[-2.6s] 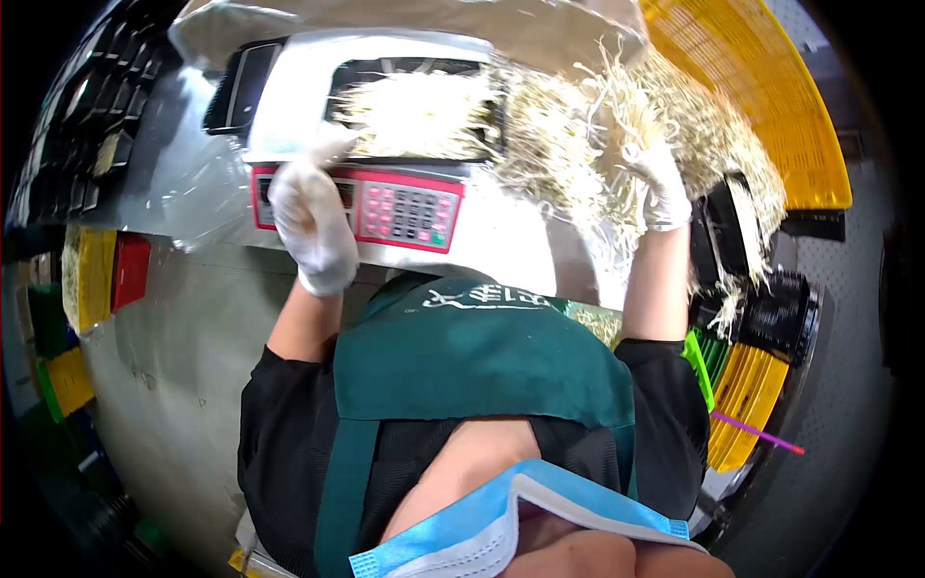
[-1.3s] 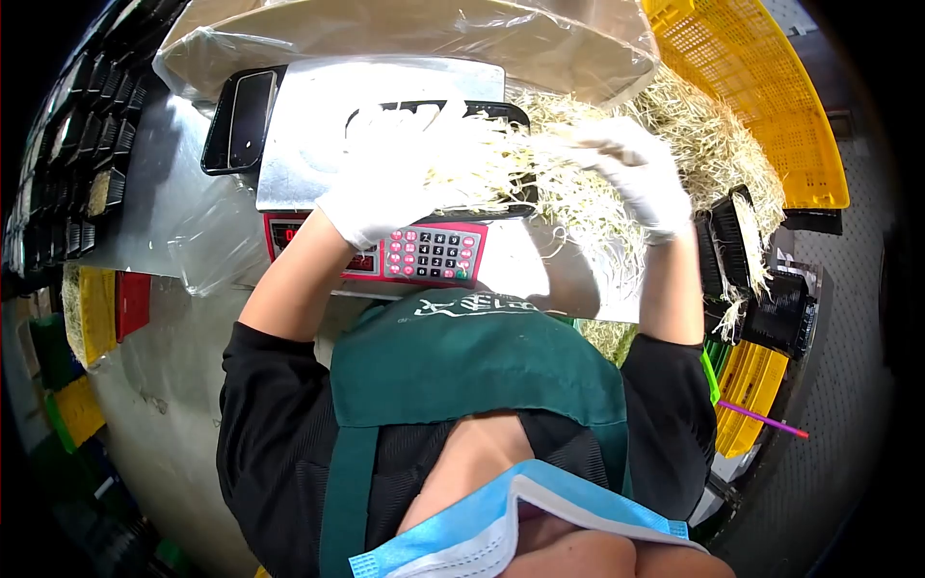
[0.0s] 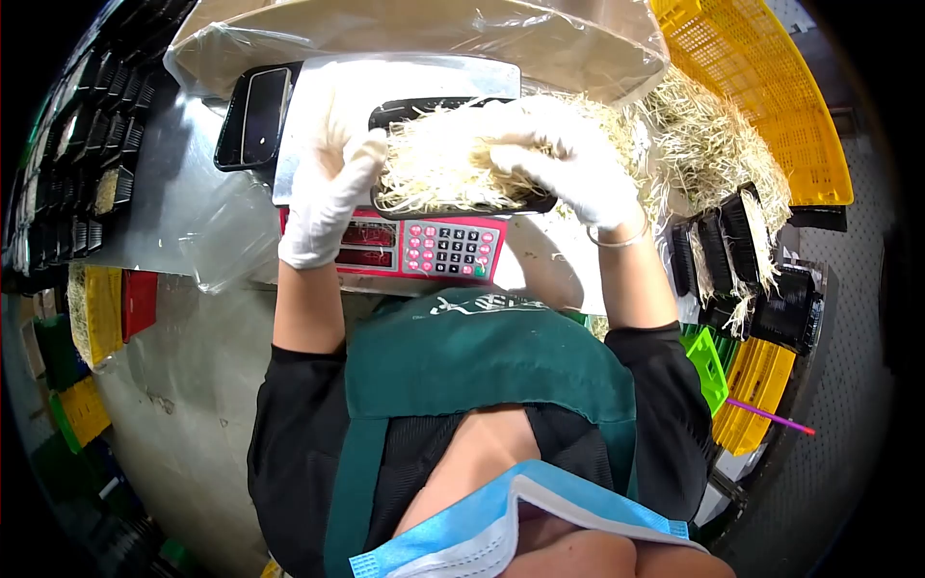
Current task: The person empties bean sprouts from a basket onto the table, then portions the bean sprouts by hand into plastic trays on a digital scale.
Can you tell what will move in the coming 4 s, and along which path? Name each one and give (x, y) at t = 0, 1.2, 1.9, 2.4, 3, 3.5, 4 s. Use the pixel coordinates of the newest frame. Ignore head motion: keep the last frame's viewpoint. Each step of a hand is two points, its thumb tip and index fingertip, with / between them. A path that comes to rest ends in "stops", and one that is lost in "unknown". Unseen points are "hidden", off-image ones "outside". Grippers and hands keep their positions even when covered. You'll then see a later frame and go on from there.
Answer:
small heap of loose bean sprouts: (604, 159) (613, 174) (605, 183) (611, 193) (608, 207) stops
left hand: (390, 156)/(345, 81) (571, 290)/(567, 274) (570, 276)/(559, 255) (531, 260)/(533, 244) (555, 251)/(553, 234) (538, 221)/(534, 212) (545, 238)/(520, 206)
right hand: (522, 150)/(517, 119) (564, 158)/(587, 95) (636, 151)/(638, 110) (610, 222)/(611, 191) (629, 225)/(624, 208) (640, 231)/(634, 225) (641, 232)/(649, 211)

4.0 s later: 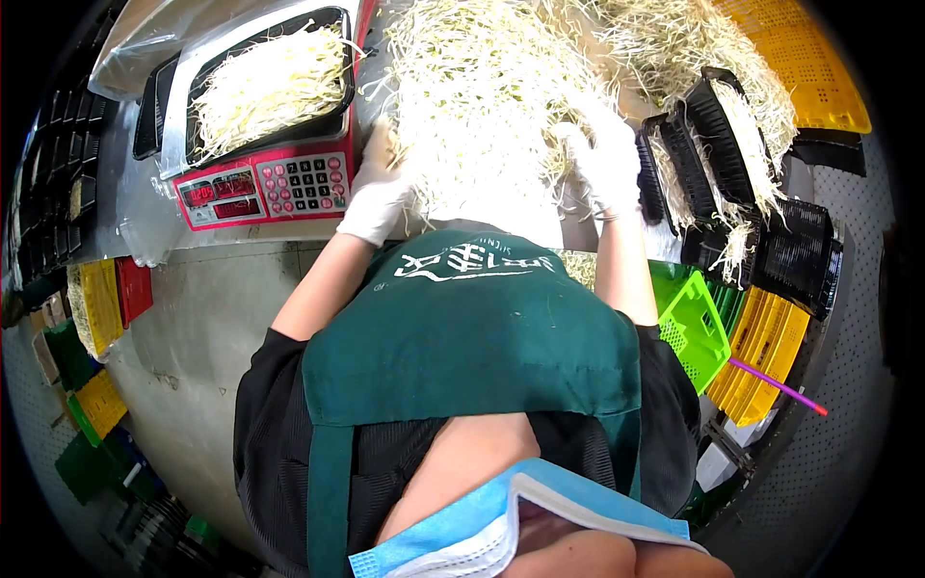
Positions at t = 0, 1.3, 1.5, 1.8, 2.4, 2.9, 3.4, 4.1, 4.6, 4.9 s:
small heap of loose bean sprouts: (481, 101) (476, 105) (476, 101) (485, 109) (483, 88) (481, 82) (481, 87) (497, 85) (500, 110) (498, 109)
left hand: (418, 153)/(395, 124) (399, 144)/(383, 124) (398, 145)/(381, 126) (431, 140)/(415, 108) (446, 158)/(448, 141) (452, 205)/(459, 188) (440, 226)/(457, 198) (503, 128)/(520, 104) (433, 170)/(435, 130) (440, 166)/(444, 123)
right hand: (559, 131)/(568, 103) (524, 155)/(515, 127) (540, 142)/(556, 105) (566, 131)/(580, 107) (469, 166)/(493, 101) (490, 157)/(494, 94) (465, 153)/(451, 124) (518, 171)/(541, 114) (587, 178)/(594, 129) (559, 189)/(574, 129)

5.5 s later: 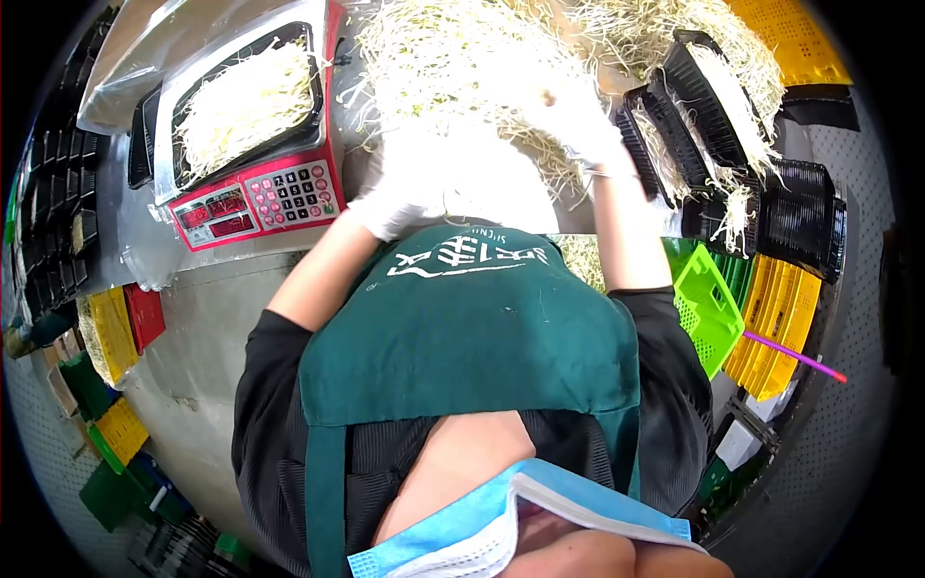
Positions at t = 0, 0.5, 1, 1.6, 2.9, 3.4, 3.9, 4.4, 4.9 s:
black plastic tray of bean sprouts: (247, 107) (247, 107) (247, 107) (247, 107) (231, 111) (240, 106) (220, 112) (199, 131) (204, 120)
small heap of loose bean sprouts: (471, 79) (476, 88) (472, 76) (460, 86) (371, 105) (371, 105) (462, 58) (315, 113) (315, 113)
left hand: (439, 175)/(448, 148) (451, 167)/(455, 139) (456, 127)/(455, 110) (417, 166)/(402, 149) (181, 149)/(160, 122) (248, 126)/(249, 68) (224, 145)/(225, 88) (155, 121)/(143, 87) (234, 135)/(218, 74)
right hand: (523, 117)/(523, 80) (481, 165)/(490, 108) (521, 134)/(512, 103) (479, 145)/(490, 91) (240, 92)/(191, 62) (300, 60)/(248, 30) (440, 132)/(435, 97) (293, 18)/outside (240, 81)/(256, 42)

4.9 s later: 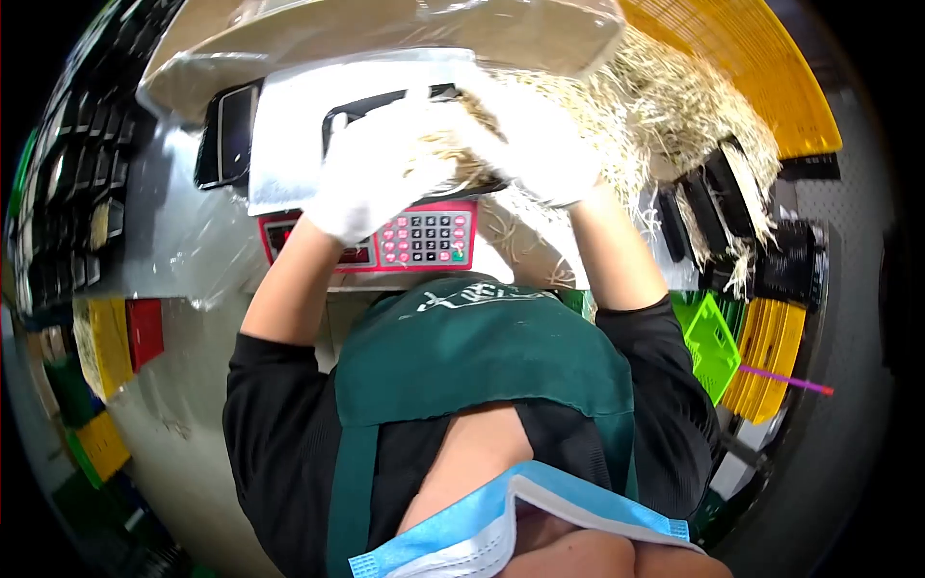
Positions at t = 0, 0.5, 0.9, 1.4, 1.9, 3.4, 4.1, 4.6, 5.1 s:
black plastic tray of bean sprouts: (419, 144) (444, 146) (412, 148) (404, 150) (409, 147) (421, 156) (421, 154) (417, 153) (421, 166)
small heap of loose bean sprouts: (585, 144) (565, 150) (572, 128) stops
left hand: (437, 170)/(427, 103) (442, 175)/(411, 128) (345, 174)/(301, 127) (443, 173)/(424, 82) (445, 171)/(440, 106) (439, 213)/(404, 118) (435, 209)/(398, 121) (432, 206)/(393, 118) (429, 216)/(399, 142)
right hand: (474, 125)/(477, 91) (552, 197)/(556, 166) (542, 93)/(529, 63) (415, 161)/(433, 144) (526, 122)/(513, 105) (478, 103)/(469, 96) (455, 108)/(466, 119) (456, 115)/(459, 108) (660, 275)/(659, 268)

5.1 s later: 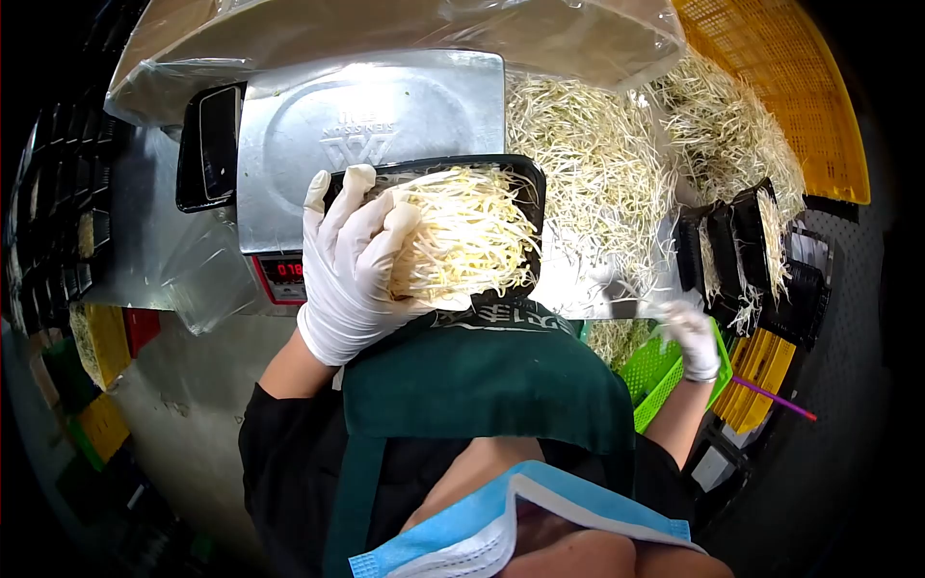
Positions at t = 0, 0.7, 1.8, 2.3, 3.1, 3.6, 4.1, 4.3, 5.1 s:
black plastic tray of bean sprouts: (439, 234) (441, 231) (417, 219) (415, 203) (421, 218) (411, 199) stops
clear plastic lid: hidden hidden hidden hidden hidden hidden (216, 256) (210, 268) (303, 313)
stack of clear plastic lids: (208, 276) (208, 276) (208, 276) (208, 276) (208, 276) (208, 276) (218, 263) (212, 275) (186, 386)
left hand: (446, 289)/(415, 212) (457, 284)/(421, 153) (439, 257)/(389, 142) (446, 240)/(403, 135) (451, 250)/(431, 138) (292, 249)/(230, 170) (163, 276)/(164, 270) (145, 291)/(142, 277) (159, 290)/(176, 253)
right hand: (671, 326)/(671, 322) (520, 219)/(548, 144) (496, 174)/(484, 153) (500, 171)/(505, 159) (416, 237)/(425, 165) (543, 205)/(553, 129) (393, 222)/(375, 140) (472, 228)/(475, 117) (378, 354)/(392, 198)

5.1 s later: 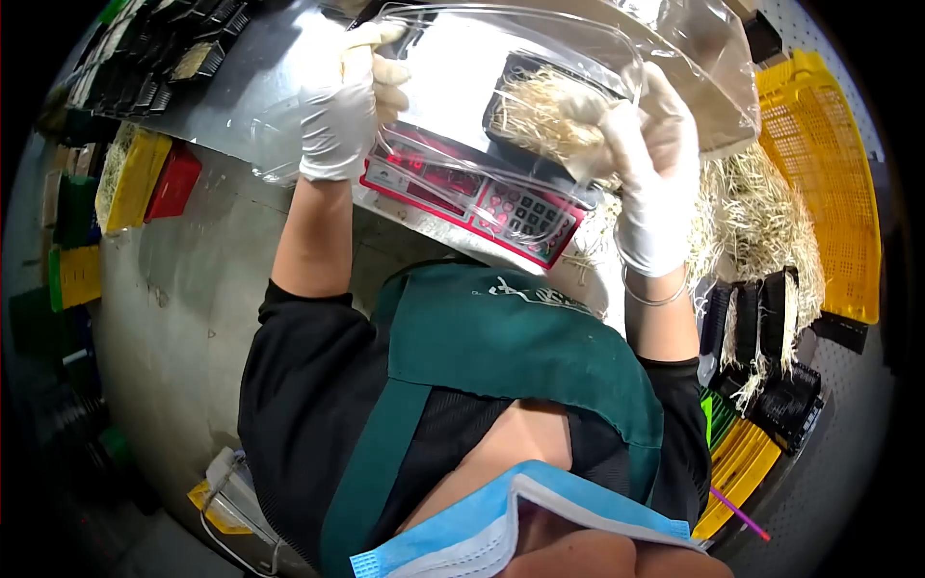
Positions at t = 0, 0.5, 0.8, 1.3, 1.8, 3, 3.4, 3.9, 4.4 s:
black plastic tray of bean sprouts: (556, 118) (556, 118) (556, 118) (565, 133) (568, 129) (510, 113) (231, 71) hidden hidden
clear plastic lid: (506, 108) (699, 136) (564, 117) (569, 128) (576, 122) (505, 107) (220, 69) hidden hidden
stack of clear plastic lids: (285, 146) (311, 138) (310, 134) (310, 134) (310, 134) (310, 134) (310, 134) (310, 134) hidden
left hand: (361, 41)/(392, 35) (255, 120)/(230, 126) (495, 129)/(507, 103) (522, 50)/(515, 40) (481, 88)/(478, 105) (468, 139)/(478, 145) (220, 95)/(222, 97) (231, 77)/(242, 65) (392, 90)/(410, 67)
right hand: (613, 108)/(627, 66) (731, 208)/(755, 169) (662, 165)/(662, 148) (640, 109)/(631, 110) (642, 173)/(631, 193) (578, 163)/(577, 152) (606, 199)/(605, 186) (642, 241)/(642, 240) (774, 345)/(781, 351)

